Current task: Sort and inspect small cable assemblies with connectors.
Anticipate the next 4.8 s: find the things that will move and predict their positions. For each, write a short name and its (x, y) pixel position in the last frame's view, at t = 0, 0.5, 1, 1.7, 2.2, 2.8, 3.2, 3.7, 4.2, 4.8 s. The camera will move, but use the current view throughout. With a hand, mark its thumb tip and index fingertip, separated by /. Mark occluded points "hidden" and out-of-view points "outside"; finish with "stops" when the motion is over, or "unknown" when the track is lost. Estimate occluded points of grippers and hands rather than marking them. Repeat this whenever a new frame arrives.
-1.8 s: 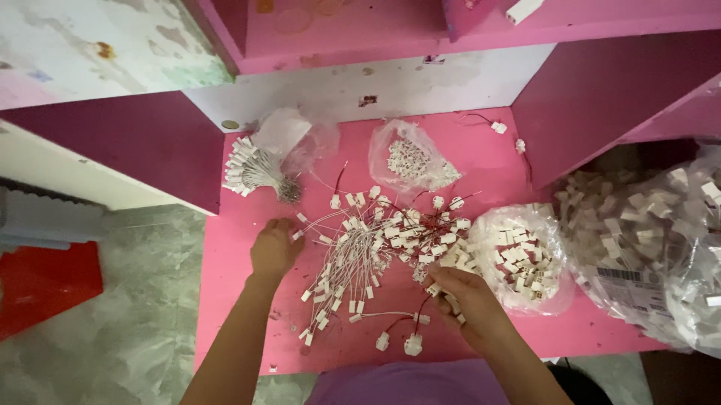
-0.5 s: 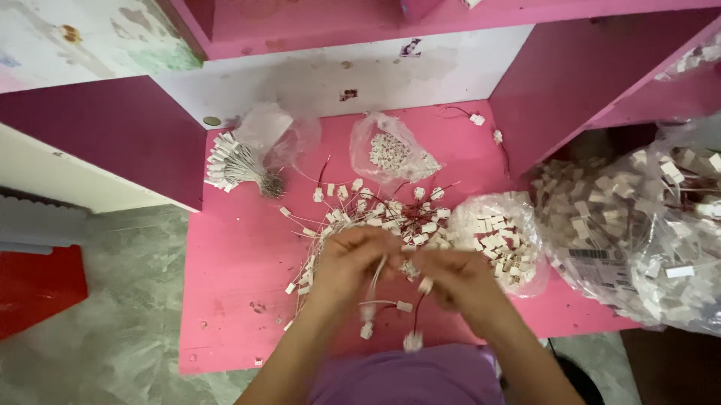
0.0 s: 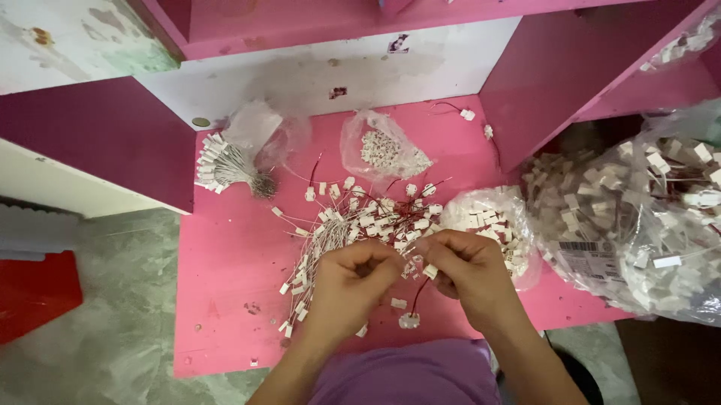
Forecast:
red-wire cable assembly with white connectors: (416, 298) (404, 275) (411, 267) (420, 249) (419, 248) (425, 244) (414, 255) (409, 259) (413, 268) (414, 262)
white wire lead with plug: (377, 276) (351, 336) (349, 336) (352, 330) (371, 266) (374, 258) (382, 257) (384, 255) (404, 270) (407, 266)
left hand: (394, 267)/(400, 266) (390, 270)/(392, 278) (397, 276)/(396, 284) (395, 264)/(393, 282) (388, 256)/(393, 259) (396, 269)/(394, 273) (405, 268)/(403, 273) (401, 268)/(394, 276) (401, 263)/(410, 268) (396, 266)/(398, 271)
right hand: (427, 247)/(418, 252) (426, 243)/(419, 254) (433, 235)/(419, 253) (429, 246)/(432, 242) (427, 244)/(432, 247) (434, 235)/(429, 240) (422, 244)/(415, 246) (414, 247)/(406, 251) (430, 246)/(416, 243) (436, 241)/(423, 253)

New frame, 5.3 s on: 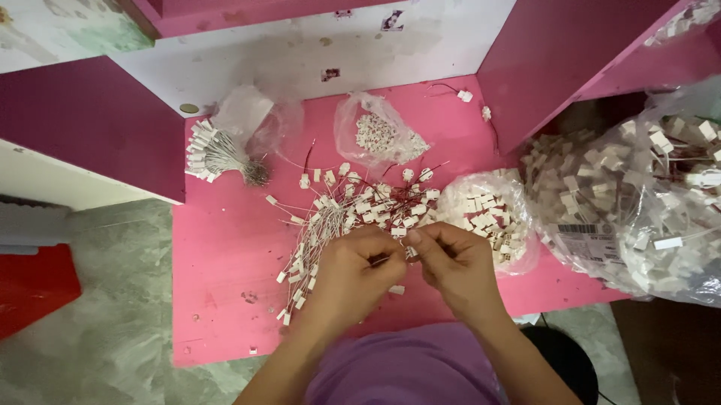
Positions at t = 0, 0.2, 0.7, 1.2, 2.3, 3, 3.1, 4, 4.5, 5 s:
red-wire cable assembly with white connectors: (397, 255) (400, 255) (405, 254) (411, 253) (388, 283) (400, 254) (400, 257) (376, 287) (370, 290) (370, 290)
white wire lead with plug: (385, 259) (389, 260) (390, 257) hidden (391, 282) (395, 256) (395, 257) (367, 282) (355, 275) (355, 275)
red-wire cable assembly with white connectors: (305, 169) (305, 169) (305, 169) (305, 169) (305, 169) (305, 169) (305, 169) (305, 169) (306, 164) (361, 208)
left hand: (398, 257)/(403, 254) (404, 258)/(404, 260) (404, 253)/(403, 249) (410, 254)/(407, 244) (389, 243)/(390, 236) (407, 256)/(407, 244) (410, 256)/(408, 238) (389, 273)/(387, 265) (312, 172)/(299, 178) (356, 201)/(361, 197)
right hand: (417, 237)/(409, 246) (414, 235)/(408, 246) (421, 231)/(415, 248) (417, 232)/(416, 250) (409, 245)/(404, 256) (417, 239)/(416, 245) (424, 238)/(419, 243) (439, 251)/(435, 263) (425, 248)/(417, 253) (372, 225)/(368, 241)

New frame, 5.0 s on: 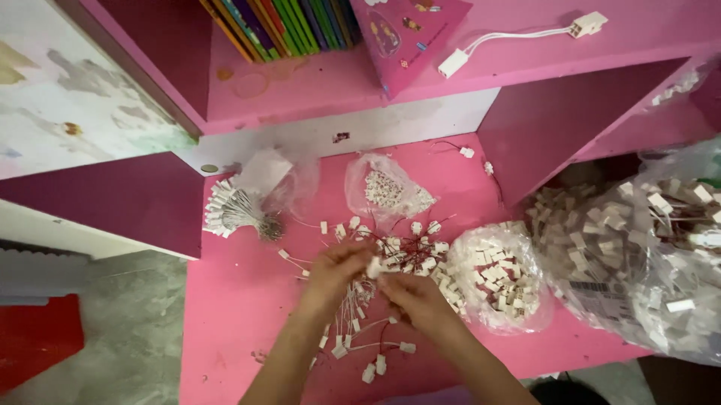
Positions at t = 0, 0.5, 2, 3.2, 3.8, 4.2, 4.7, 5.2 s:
red-wire cable assembly with white connectors: (373, 266) (391, 310) (382, 356) (370, 362) (366, 365) (382, 334) (399, 314) (402, 322)
left hand: (367, 255)/(371, 250) (376, 265)/(385, 262) (403, 312)/(401, 315) (404, 322)/(395, 323) (408, 319)/(402, 320) (402, 306)/(409, 316) (407, 307)/(405, 300) (404, 306)/(408, 308)
right hand: (382, 279)/(379, 294) (402, 325)/(398, 327) (424, 306)/(406, 287) (447, 297)/(424, 298) (438, 294)/(416, 301) (439, 290)/(420, 293) stops

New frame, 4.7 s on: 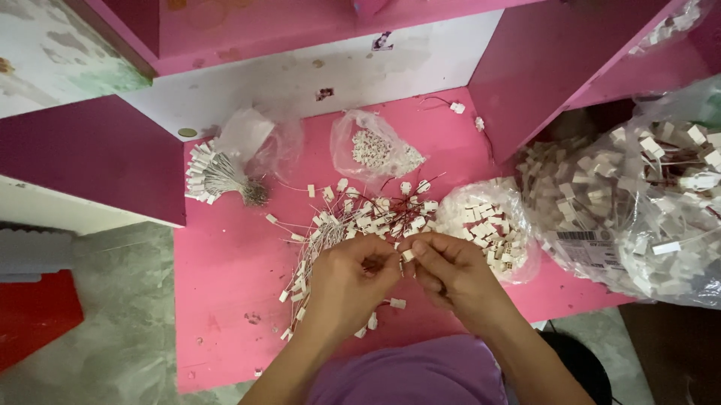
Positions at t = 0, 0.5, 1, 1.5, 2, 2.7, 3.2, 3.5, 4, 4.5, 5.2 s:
red-wire cable assembly with white connectors: (383, 263) (387, 271) (400, 268) (412, 289) (414, 293) (401, 285) (398, 288) (404, 283) (404, 278) (401, 276) (415, 272)
left hand: (394, 260)/(392, 254) (392, 260)/(396, 263) (394, 264)/(393, 265) (376, 240)/(375, 237) (391, 258)/(390, 249) (383, 256)/(376, 250) (395, 274)/(396, 268) (403, 267)/(403, 261) (408, 262)/(411, 251) (402, 256)/(410, 253) (412, 273)/(420, 254)
right hand: (420, 244)/(405, 251) (422, 245)/(404, 250) (423, 259)/(407, 261) (447, 269)/(445, 279) (444, 273)/(439, 280) (423, 263)/(418, 276) (413, 271)/(407, 280) (421, 265)/(415, 270) (425, 261)/(418, 264) (419, 261)/(408, 262) (433, 250)/(436, 263)

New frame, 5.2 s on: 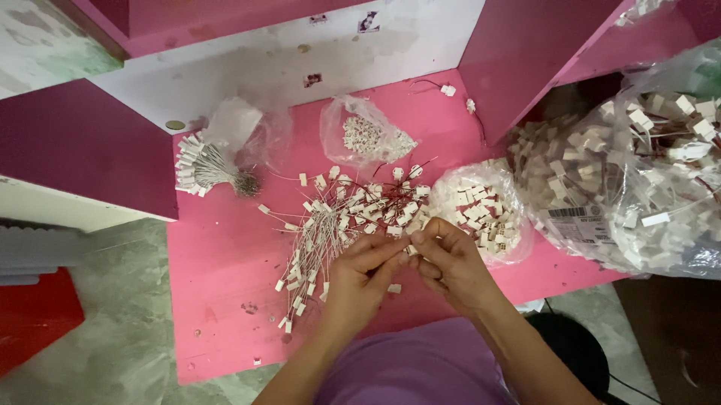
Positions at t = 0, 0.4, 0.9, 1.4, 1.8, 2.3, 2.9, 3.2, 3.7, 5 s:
red-wire cable assembly with white connectors: (403, 256) (404, 257) (397, 258) (399, 258) (393, 255) (434, 272) (384, 313) (365, 325) (378, 334) (385, 278)
white wire lead with plug: hidden hidden hidden (292, 314) (292, 314) (291, 315) (300, 311) (325, 290) (329, 292) (338, 305)
left hand: (400, 258)/(407, 239) (397, 263)/(403, 245) (388, 261)/(393, 243) (390, 261)/(395, 242) (388, 260)/(393, 245) (286, 313)/(283, 315) (293, 309)/(299, 313) (320, 288)/(323, 292) (300, 282)/(312, 273) (375, 264)/(382, 272)
right hand: (421, 234)/(425, 247) (417, 239)/(419, 253) (411, 240)/(412, 253) (413, 239)/(415, 253) (403, 239)/(407, 250) (459, 229)/(455, 243) (376, 272)/(378, 283) (335, 290)/(344, 302) (356, 313)/(352, 322) (392, 241)/(388, 242)

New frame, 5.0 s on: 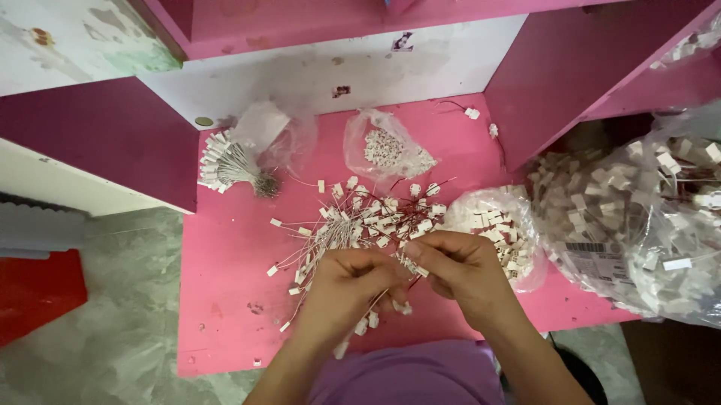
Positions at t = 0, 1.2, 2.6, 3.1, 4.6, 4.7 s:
red-wire cable assembly with white connectors: (407, 288) (403, 268) (444, 287) (404, 288) (412, 265) (411, 265)
white wire lead with plug: (366, 312) (348, 328) (431, 288) (394, 290) (407, 267) (406, 267)
left hand: (399, 273)/(405, 282) (400, 271)/(398, 285) (390, 256)/(393, 245) (403, 270)/(402, 269) (410, 275)/(400, 268) (410, 274)/(402, 266)
right hand: (416, 251)/(411, 252) (406, 251)/(402, 263) (465, 257)/(463, 277) (411, 268)/(405, 275) (431, 258)/(425, 259) (428, 261)/(422, 260)

